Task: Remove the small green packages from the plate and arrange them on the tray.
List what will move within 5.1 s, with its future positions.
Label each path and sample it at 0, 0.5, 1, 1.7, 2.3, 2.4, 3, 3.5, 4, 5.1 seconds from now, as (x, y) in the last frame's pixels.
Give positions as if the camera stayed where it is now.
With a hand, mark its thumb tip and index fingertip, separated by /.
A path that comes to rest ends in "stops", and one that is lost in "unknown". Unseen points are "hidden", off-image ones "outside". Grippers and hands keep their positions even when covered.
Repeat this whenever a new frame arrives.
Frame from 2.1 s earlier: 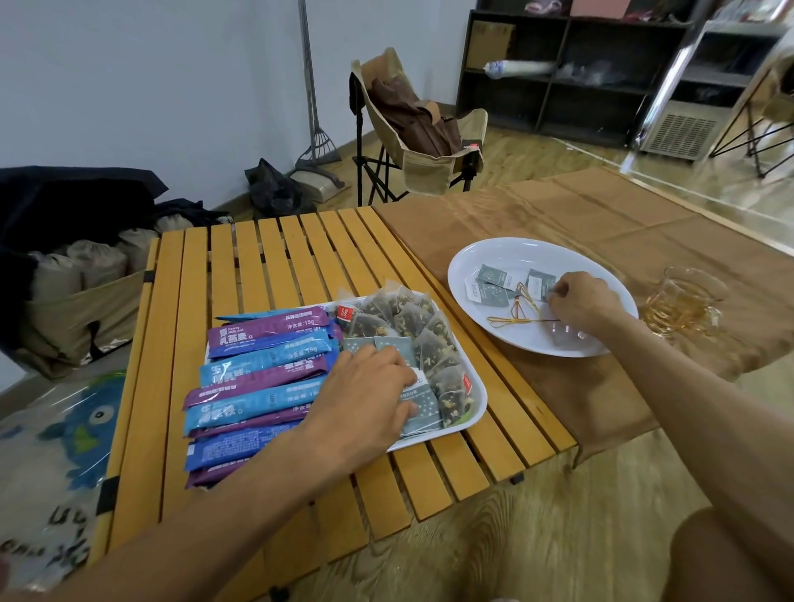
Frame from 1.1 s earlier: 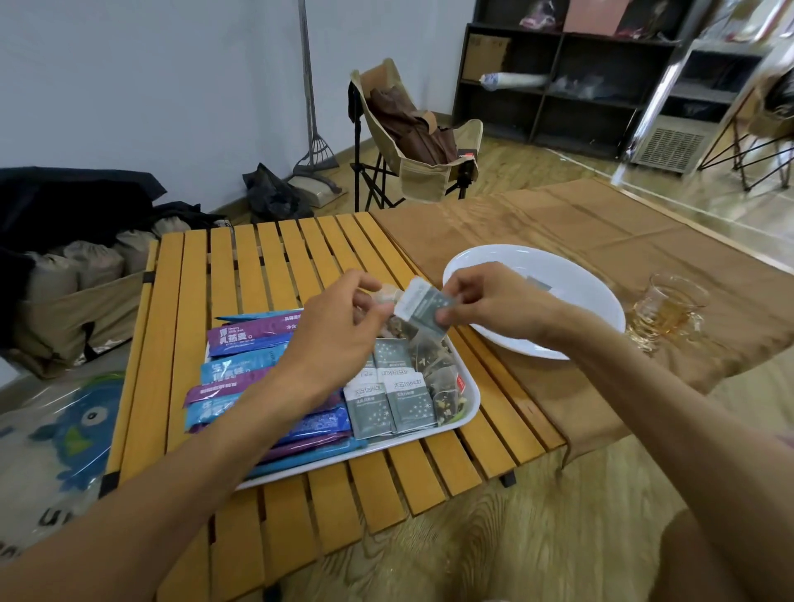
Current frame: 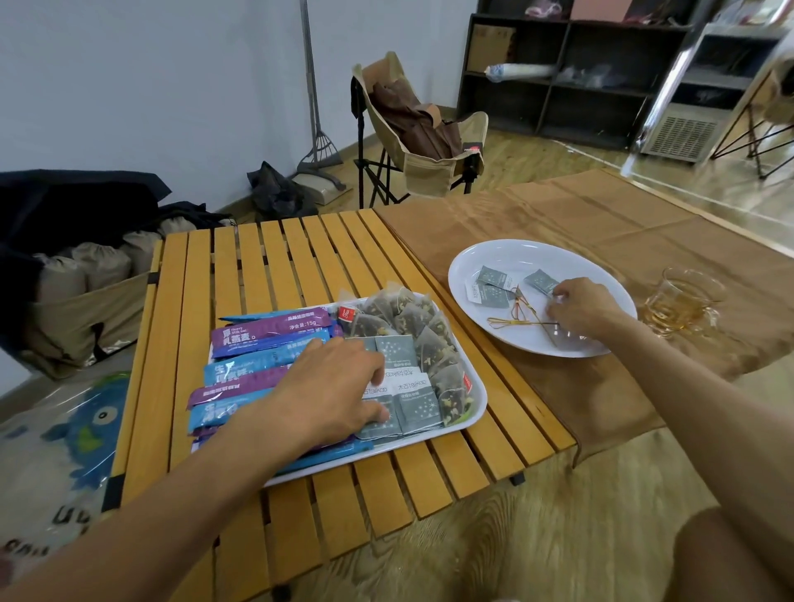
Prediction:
small green and white packet: (541, 282) (543, 289) (539, 295) (393, 307) (367, 358) stops
small green and white packet: (495, 278) (495, 278) (495, 278) (495, 278) (495, 278) (493, 279) (512, 270) (549, 225) (404, 324) (402, 356)
left hand: (401, 403)/(387, 372) (401, 407)/(388, 377) (375, 342)/(371, 350) (378, 295)/(370, 318) (372, 330)/(361, 321) (386, 347)/(375, 332) (386, 363)/(387, 330) (385, 364)/(386, 331) (382, 306)/(386, 309) (403, 361)/(403, 350)
right hand: (554, 306)/(551, 300) (549, 305)/(561, 292) (556, 322)/(560, 315) (415, 306)/(417, 318) (520, 282)/(508, 285) (515, 279)/(508, 272) (520, 284)/(521, 289) (550, 233)/(546, 231) (402, 329)/(406, 330) (498, 293)/(500, 299)

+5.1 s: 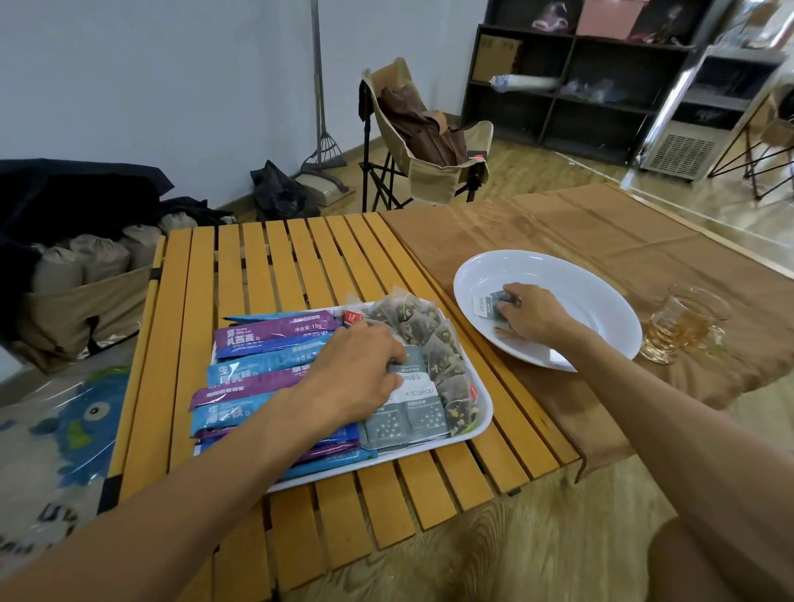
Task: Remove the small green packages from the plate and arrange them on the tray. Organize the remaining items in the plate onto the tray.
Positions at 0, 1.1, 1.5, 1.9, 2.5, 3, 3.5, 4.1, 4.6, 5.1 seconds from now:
small green and white packet: (494, 307) (419, 310) (421, 407) (427, 412) stops
small green and white packet: (504, 301) (504, 301) (504, 301) (504, 301) (511, 297) (495, 296) (392, 399) (392, 417) (385, 419) (385, 419)
gold stirrer with looped end: hidden hidden hidden hidden hidden hidden (571, 312) (571, 312) (568, 308) (388, 341)
left hand: (410, 368)/(409, 357) (385, 298)/(391, 306) (400, 373)/(403, 387) (423, 394)/(417, 370) (434, 408)/(433, 374) (424, 347)/(419, 339) (372, 364)/(372, 381) (408, 412)/(402, 369) (413, 413)/(403, 371) (380, 312)/(374, 316)
right hand: (504, 302)/(505, 308) (432, 286)/(438, 306) (509, 276)/(510, 300) (527, 294)/(517, 297) (513, 305)/(503, 293) (488, 269)/(490, 274) (446, 303)/(446, 313) (574, 325)/(566, 321) (590, 319)/(585, 323) (404, 355)/(407, 368)

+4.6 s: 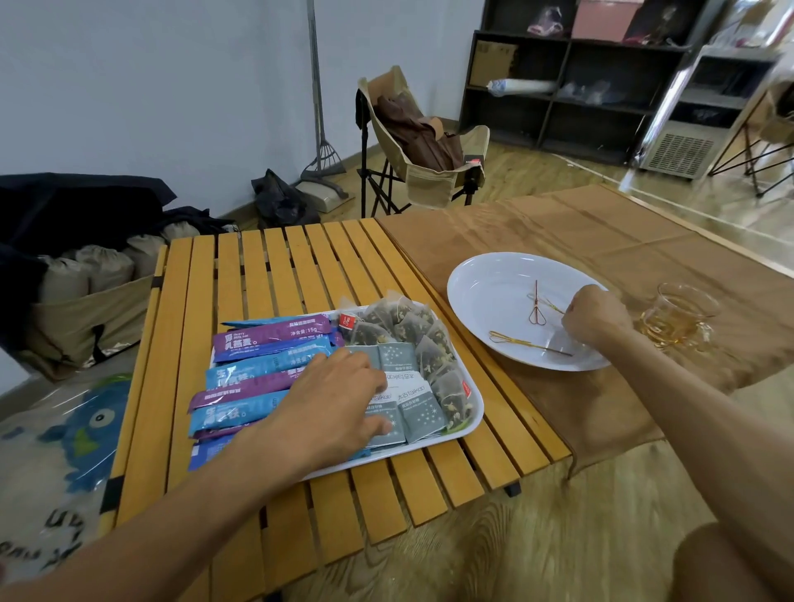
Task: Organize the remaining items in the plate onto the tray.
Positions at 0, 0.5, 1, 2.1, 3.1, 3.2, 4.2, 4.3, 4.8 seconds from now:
gold stirrer with looped end: (555, 308) (374, 342) (370, 393) (367, 406) stops
gold stirrer with looped end: (527, 344) (527, 344) (527, 344) hidden (384, 375) (383, 374) (391, 393) stops
copper stirrer with looped end: (536, 304) (536, 304) (536, 304) (536, 304) (536, 304) (536, 304) (460, 302) (425, 319) (396, 313)
left hand: (404, 412)/(395, 372) (371, 315)/(365, 318) (357, 334)/(361, 353) (382, 356)/(376, 338) (378, 363)/(372, 340) (378, 363)/(372, 340) (399, 319)/(396, 298) (413, 331)/(409, 302) (396, 307)/(397, 314)
right hand: (581, 319)/(577, 322) (395, 356)/(399, 368) (479, 300)/(487, 314) (514, 305)/(510, 311) (377, 386)/(387, 372) (377, 386)/(387, 373) (474, 306)/(473, 314) (446, 322)/(444, 331) (418, 306)/(424, 337)

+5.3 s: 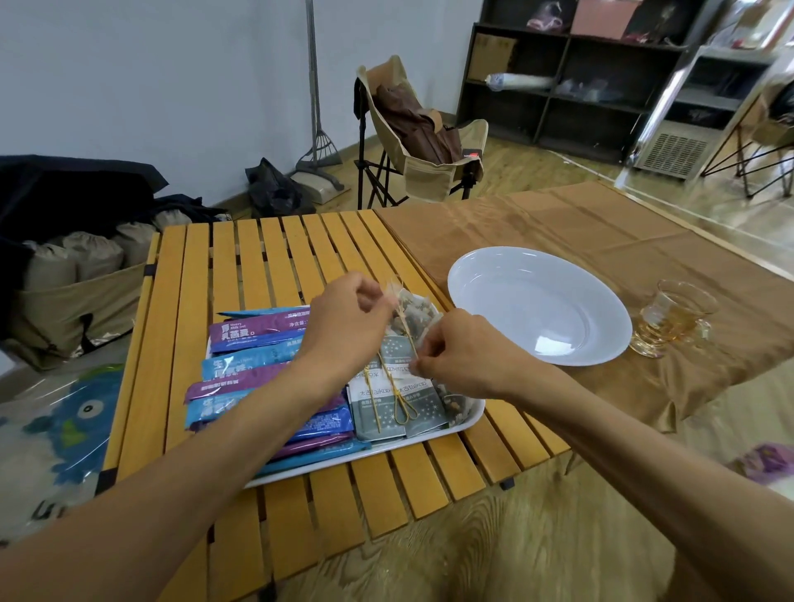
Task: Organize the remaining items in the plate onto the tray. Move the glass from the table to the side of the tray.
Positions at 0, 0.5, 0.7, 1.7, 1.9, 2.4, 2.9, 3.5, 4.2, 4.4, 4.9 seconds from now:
copper stirrer with looped end: (407, 333) (400, 357) (407, 361) (385, 368) (385, 368) hidden hidden hidden hidden hidden hidden
white tray of sachets and tea bags: (336, 387) (336, 387) (336, 387) (341, 376) (330, 343) (299, 263) (293, 250) stops
amber glass mug: (671, 318) (671, 318) (671, 318) (671, 318) (671, 318) hidden hidden (692, 327) (610, 244) (533, 233) (558, 240)
white oval plate: (540, 305) (540, 305) (540, 305) (540, 305) (540, 305) (540, 305) (540, 305) (540, 305) (487, 282) (445, 273) (451, 277)
left hand: (392, 294)/(386, 295) (390, 319)/(406, 320) (398, 324)/(412, 326) (241, 338)/(243, 355) (232, 304)/(234, 325) (227, 228)/(228, 242) (242, 227)/(220, 218) (481, 360)/(473, 351) (356, 318)/(353, 306) (280, 323)/(282, 304) (385, 304)/(381, 265)
right hand: (407, 361)/(420, 376) (404, 375)/(425, 389) (406, 378)/(426, 385) (428, 324)/(430, 334) (407, 295)/(410, 303) (354, 232)/(359, 238) (370, 235)/(382, 239) (702, 304)/(708, 310) (626, 257)/(599, 280) (557, 242)/(542, 247) (580, 242)/(552, 265)

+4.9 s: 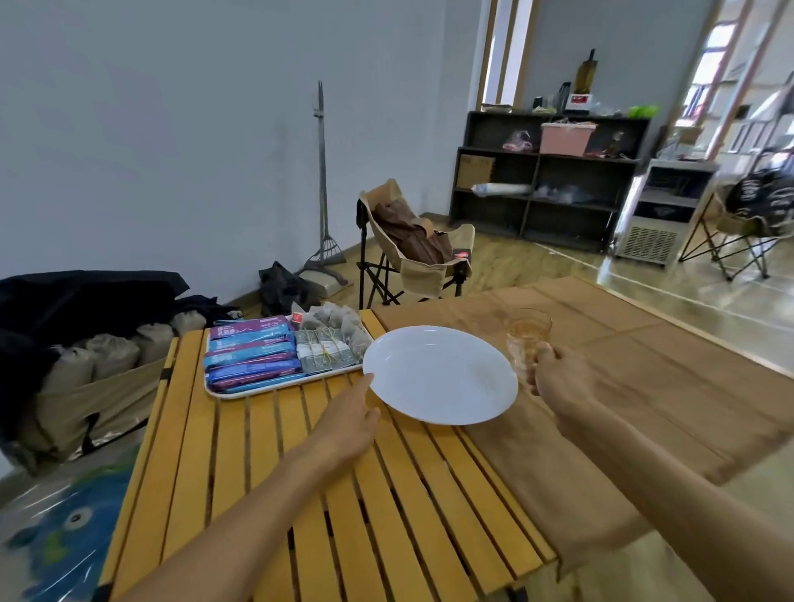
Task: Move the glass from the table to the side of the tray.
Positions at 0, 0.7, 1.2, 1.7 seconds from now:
amber glass mug: (527, 343) (411, 330) (326, 363) (305, 373)
white oval plate: (440, 374) (501, 372) stops
left hand: (378, 404)/(374, 367) (364, 403)/(370, 376) (261, 417)/(251, 386) (254, 421)/(247, 385)
right hand: (548, 343)/(527, 363) (433, 336)/(427, 347) (348, 359)/(339, 377) (324, 371)/(314, 390)

